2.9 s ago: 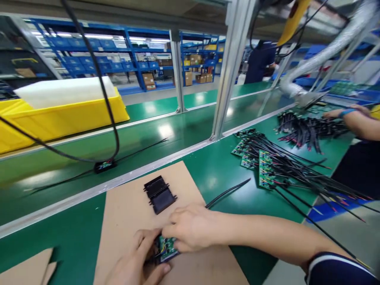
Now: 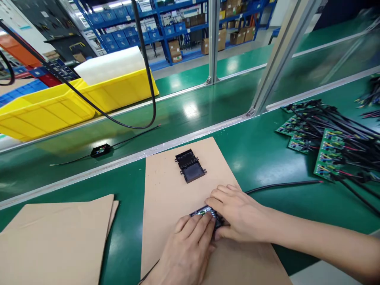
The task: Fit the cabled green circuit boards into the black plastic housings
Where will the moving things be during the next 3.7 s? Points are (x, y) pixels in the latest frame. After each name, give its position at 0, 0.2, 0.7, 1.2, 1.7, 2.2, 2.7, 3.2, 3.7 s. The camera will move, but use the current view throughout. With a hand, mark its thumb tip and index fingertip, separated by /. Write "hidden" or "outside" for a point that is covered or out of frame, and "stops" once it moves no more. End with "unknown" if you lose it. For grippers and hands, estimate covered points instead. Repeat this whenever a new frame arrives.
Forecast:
cabled green circuit board: (206, 214) (207, 215) (201, 220) (199, 220) (198, 219) (204, 224) (200, 218) (203, 226) (199, 228)
black plastic housing: (207, 218) (207, 218) (200, 222) (200, 223) (199, 221) (204, 226) (203, 221) (203, 227) (200, 230)
left hand: (208, 241)/(216, 224) (204, 236)/(215, 225) (197, 240)/(209, 229) (201, 242)/(210, 231) (205, 246)/(215, 228) (192, 243)/(199, 219) (205, 241)/(214, 224) (196, 244)/(204, 218) (193, 250)/(187, 219)
right hand: (217, 236)/(210, 211) (219, 234)/(212, 213) (229, 214)/(228, 221) (227, 225)/(222, 225) (224, 224)/(223, 226) (222, 218)/(224, 223) (224, 218)/(223, 226) (223, 218)/(221, 222) (224, 220)/(218, 223)

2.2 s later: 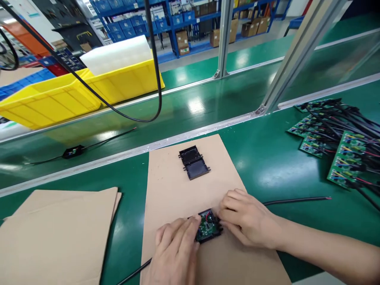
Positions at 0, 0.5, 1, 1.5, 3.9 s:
cabled green circuit board: (207, 225) (202, 218) (205, 227) (202, 228) (89, 146)
black plastic housing: (207, 226) (205, 221) (206, 228) (202, 230) (90, 148)
left hand: (192, 242)/(201, 218) (206, 241)/(216, 225) (196, 243)/(206, 218) (193, 248)/(188, 217) (116, 279)/(113, 250)

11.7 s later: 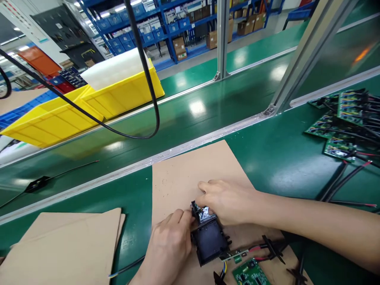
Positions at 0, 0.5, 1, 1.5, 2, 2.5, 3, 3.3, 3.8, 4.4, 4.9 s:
black plastic housing: (204, 214) (205, 216) (202, 219) (208, 218) (201, 219) (194, 209) (200, 211) (204, 215) (215, 215) (208, 225) (156, 128)
cabled green circuit board: (205, 214) (203, 220) (196, 235) (207, 228) (194, 233) (173, 212) (190, 213) (201, 218) (217, 218) (209, 230) (156, 127)
left hand: (186, 220)/(193, 220) (185, 218)/(190, 220) (183, 219)/(190, 224) (188, 213)/(193, 215) (196, 233)/(216, 217) (200, 220)/(212, 224) (188, 232)/(215, 201) (192, 235)/(214, 204) (205, 233)/(215, 214) (199, 226)/(200, 194) (168, 146)/(166, 135)
right hand: (214, 207)/(207, 209) (215, 211)/(206, 211) (210, 210)/(207, 209) (200, 220)/(197, 200) (231, 200)/(229, 197) (226, 198)/(226, 207) (227, 201)/(225, 202) (226, 201)/(223, 200) (226, 204)/(224, 208) (226, 195)/(222, 198) (239, 135)/(232, 127)

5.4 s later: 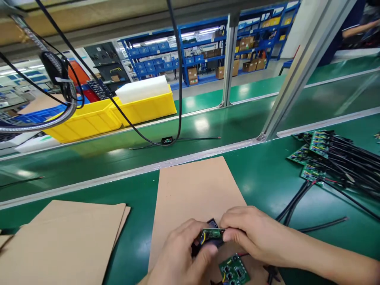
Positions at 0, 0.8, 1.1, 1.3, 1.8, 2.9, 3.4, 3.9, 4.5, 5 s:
black plastic housing: (208, 237) (207, 243) (206, 243) (206, 243) (205, 244) (208, 241) (208, 243) (209, 247) (216, 239) (218, 237)
cabled green circuit board: (212, 235) (206, 241) (206, 242) (206, 243) (205, 243) (207, 240) (207, 243) (208, 248) (216, 238) (217, 234)
left hand: (216, 252)/(211, 233) (204, 263)/(200, 234) (201, 262)/(201, 231) (201, 261)/(201, 230) (193, 242)/(197, 244) (187, 246)/(192, 245) (208, 255)/(208, 224) (210, 251)/(208, 229) (209, 257)/(213, 229) (208, 262)/(226, 245)
right hand: (227, 230)/(227, 238) (212, 237)/(208, 235) (210, 241)/(209, 238) (212, 234)/(209, 238) (219, 243)/(208, 238) (199, 249)/(198, 229) (211, 246)/(211, 237) (213, 243)/(213, 240) (232, 249)/(220, 227) (232, 255)/(225, 233)

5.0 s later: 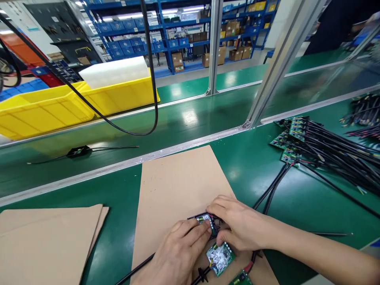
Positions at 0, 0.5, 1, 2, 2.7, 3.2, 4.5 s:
black plastic housing: (205, 226) (198, 230) (195, 232) (196, 234) (199, 230) (198, 231) (196, 229)
cabled green circuit board: (205, 223) (198, 227) (195, 228) (197, 234) (200, 230) (198, 231) (195, 226)
left hand: (195, 253)/(213, 234) (194, 254)/(206, 236) (194, 260)/(203, 239) (183, 255)/(199, 225) (195, 260)/(200, 228) (196, 263)/(198, 229) (198, 261)/(197, 247)
right hand: (218, 242)/(212, 222) (216, 224)/(218, 230) (208, 229)/(215, 235) (215, 222)/(215, 227) (213, 219)/(211, 227) (215, 222)/(213, 232) (209, 230)/(199, 221)

